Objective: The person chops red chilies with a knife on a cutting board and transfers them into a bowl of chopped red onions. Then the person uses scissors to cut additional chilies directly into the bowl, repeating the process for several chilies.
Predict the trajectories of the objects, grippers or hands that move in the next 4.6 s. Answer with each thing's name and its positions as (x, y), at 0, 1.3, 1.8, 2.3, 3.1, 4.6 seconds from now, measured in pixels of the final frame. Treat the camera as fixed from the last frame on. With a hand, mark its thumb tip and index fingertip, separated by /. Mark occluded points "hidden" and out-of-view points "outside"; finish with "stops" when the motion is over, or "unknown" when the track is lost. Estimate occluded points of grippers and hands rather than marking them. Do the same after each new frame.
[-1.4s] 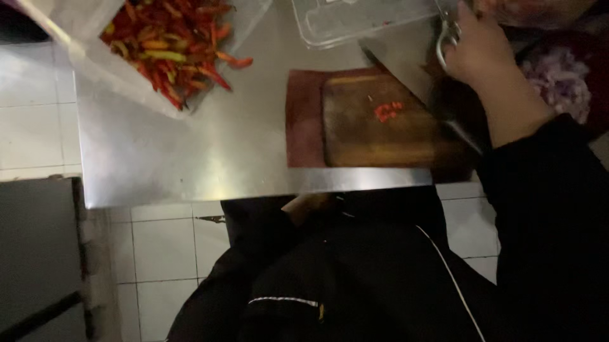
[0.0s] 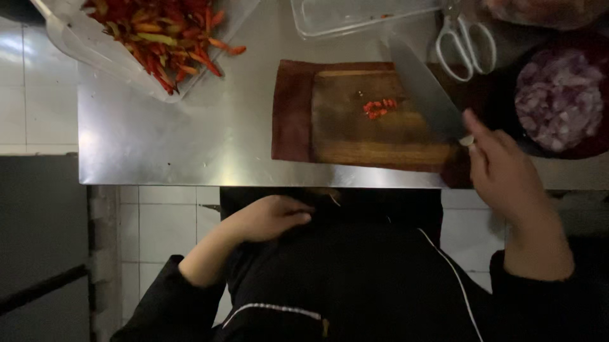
chef's knife: (440, 106) (396, 155) (395, 156) (394, 157) (399, 155) outside
red bowl of chopped onions: (563, 97) (563, 97) (563, 97) (563, 97) (563, 97) (488, 145)
chopped red chili pieces: (380, 107) (362, 131) (364, 133) (364, 132) (368, 129) (438, 147)
left hand: (300, 221)/(305, 215) (359, 136)/(359, 124) (362, 141)/(367, 124) (353, 131)/(358, 118) (360, 130)/(358, 123) (421, 201)/(424, 165)
right hand: (473, 150)/(468, 113) (423, 187)/(421, 160) (420, 187)/(417, 161) (422, 189)/(417, 162) (426, 188)/(421, 163) outside

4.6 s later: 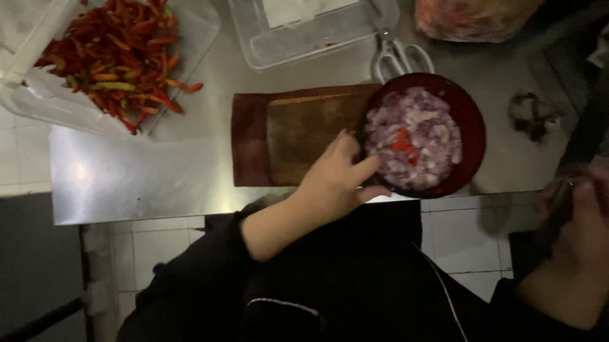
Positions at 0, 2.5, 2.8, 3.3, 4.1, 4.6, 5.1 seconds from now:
chef's knife: (574, 171) (422, 85) stops
gray-handled scissors: (392, 48) (432, 129) (432, 126) (347, 184) (431, 105) (529, 128) (508, 142)
red bowl of chopped onions: (423, 136) (355, 114) (355, 114) (355, 114) (359, 105) (444, 108) (426, 141)
wooden cutting board: (328, 133) (328, 133) (328, 133) (328, 133) (328, 133) (341, 132) (341, 79)
reddish-brown cloth: (250, 140) (250, 140) (250, 140) (250, 140) (250, 140) (259, 133) (252, 89)
chopped red chili pieces: (403, 144) (340, 128) (340, 128) (340, 128) (345, 121) (419, 120) (400, 155)
yellow-orange chili pepper: hidden hidden (284, 119) (341, 136) hidden hidden hidden
right hand: (576, 184)/(572, 175) (399, 146)/(422, 131) (403, 138)/(422, 129) (375, 202)/(360, 187) (405, 119)/(434, 94) (503, 136)/(514, 114) (480, 155)/(483, 143)

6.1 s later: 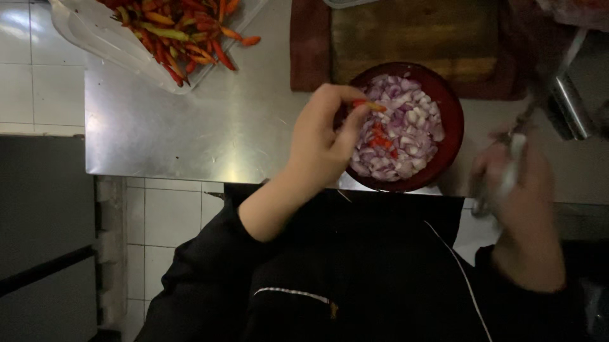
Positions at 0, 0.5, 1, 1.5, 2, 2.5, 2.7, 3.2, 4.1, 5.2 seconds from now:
gray-handled scissors: (521, 133) (463, 130) (440, 143) (434, 158) (436, 168) (440, 165) (436, 170) (438, 164) (437, 169) (433, 169)
yellow-orange chili pepper: (369, 105) (386, 107) (395, 96) (400, 103) (407, 116) stops
left hand: (365, 113)/(361, 104) (380, 113)/(383, 101) (387, 110)/(382, 94) (390, 115)/(388, 101) (398, 128)/(397, 118) (397, 127)/(397, 116) (396, 127)/(396, 116) (395, 126)/(394, 118) stops
right hand: (480, 147)/(485, 141) (421, 143)/(453, 126) (445, 149)/(412, 158) (416, 187)/(415, 164) (413, 206)/(423, 173) (422, 192)/(424, 180) (420, 207)/(420, 179) (423, 198)/(425, 176) (418, 208)/(422, 174) (407, 207)/(420, 167)

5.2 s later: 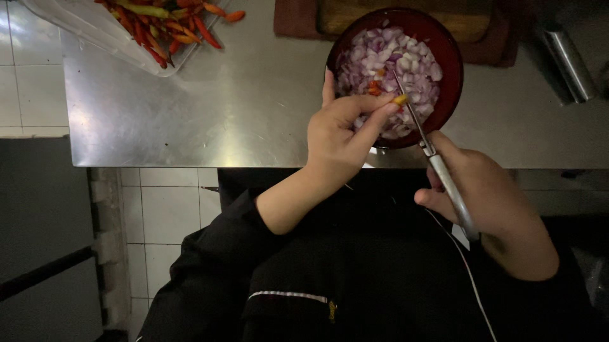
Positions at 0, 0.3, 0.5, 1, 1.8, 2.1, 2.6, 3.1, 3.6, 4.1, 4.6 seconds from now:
gray-handled scissors: (432, 155) (427, 152) (432, 154) (434, 154) (426, 157) (429, 159) (423, 159) (424, 161) (421, 163) (421, 163) (427, 160)
left hand: (391, 111)/(391, 106) (392, 108)/(393, 105) (393, 110)/(394, 106) (393, 109)/(394, 109) (389, 108)/(396, 104) (390, 110)/(397, 109) (390, 109)/(393, 108) (387, 112)/(390, 104) (386, 113)/(385, 106) (382, 111)/(370, 110) (380, 104)/(377, 98)
right hand: (406, 196)/(419, 153) (406, 188)/(420, 142) (406, 188)/(421, 148) (415, 175)/(421, 166) (407, 187)/(410, 158) (412, 171)/(414, 166) (408, 186)/(408, 163) (411, 176)/(409, 175) (408, 173)/(407, 176) (408, 198)/(407, 172) (410, 180)/(415, 172)

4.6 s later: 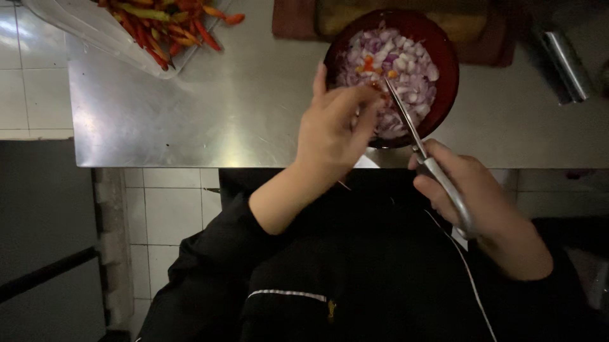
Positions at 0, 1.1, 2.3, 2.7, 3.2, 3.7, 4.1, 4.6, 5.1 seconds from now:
gray-handled scissors: (425, 159) (518, 113) (604, 116) (605, 102) (574, 86) (537, 79) (555, 89) (542, 73) (547, 108)
red bowl of chopped onions: (391, 78) (418, 120) (507, 170) (482, 160) (466, 152) (439, 140) (422, 122) stops
wooden cutting board: (423, 8) (423, 8) (423, 8) (423, 8) (423, 8) (423, 8) (423, 8) (398, 2) (376, 22)
reddish-brown cloth: (293, 19) (293, 19) (293, 19) (293, 19) (293, 19) (293, 19) (278, 5) (280, 12) (264, 29)
chopped red chili pieces: hidden (407, 133) (494, 180) (474, 168) (454, 162) (429, 152) (412, 137) stops
left hand: (378, 104)/(375, 97) (355, 54)/(369, 57) (363, 71)/(347, 27) (459, 125)/(466, 115) outside outside (299, 64)/(286, 28) (285, 74)/(286, 67) (278, 94)/(278, 85)
right hand: (409, 179)/(413, 172) (472, 137)/(491, 113) (552, 135)/(539, 129) (551, 129)/(552, 116) (515, 113)/(534, 94) (484, 102)/(502, 83) (538, 95)/(567, 87) (534, 105)/(562, 89) (538, 139)/(569, 115)

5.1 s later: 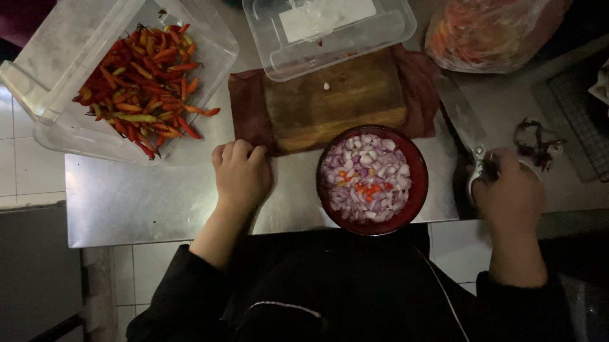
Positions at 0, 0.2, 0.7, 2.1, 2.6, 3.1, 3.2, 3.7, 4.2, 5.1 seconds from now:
gray-handled scissors: (479, 154) (502, 142) (521, 13) (522, 31) (533, 142) (533, 185) (535, 182) (543, 203) (453, 189) (411, 89)
red bowl of chopped onions: (372, 180) (372, 180) (372, 180) (372, 180) (366, 166) (322, 139) (329, 135) (329, 133) (319, 134) (321, 118)
wooden cutting board: (335, 103) (334, 103) (338, 106) (338, 41) (333, 59) stops
reddish-brown cloth: (249, 109) (247, 111) (253, 113) (256, 38) (265, 67) stops
clear plastic lid with white label: (328, 23) (328, 23) (328, 23) (389, 21) (441, 68) (452, 105) (460, 97) (485, 107) (418, 125) (414, 137)
chopped red chili pieces: (368, 190) (368, 190) (368, 190) (368, 190) (367, 177) (328, 149) (334, 143) (336, 139) (327, 139) (326, 126)
left hand: (263, 157)/(263, 150) (265, 157)/(265, 149) (285, 161)/(268, 145) (307, 82)/(296, 58) (328, 153)/(319, 124) (287, 149)/(274, 133) (300, 155)/(281, 137) (329, 185)/(296, 157) (329, 188)/(276, 143) (217, 137)/(203, 121)
right hand: (478, 178)/(495, 158) (484, 146)/(522, 131) (494, 13)/outside (512, 36)/(516, 32) (531, 128)/(525, 128) (514, 171)/(537, 165) (516, 176)/(540, 169) (545, 186)/(537, 189) (435, 196)/(444, 189) (401, 88)/(385, 85)

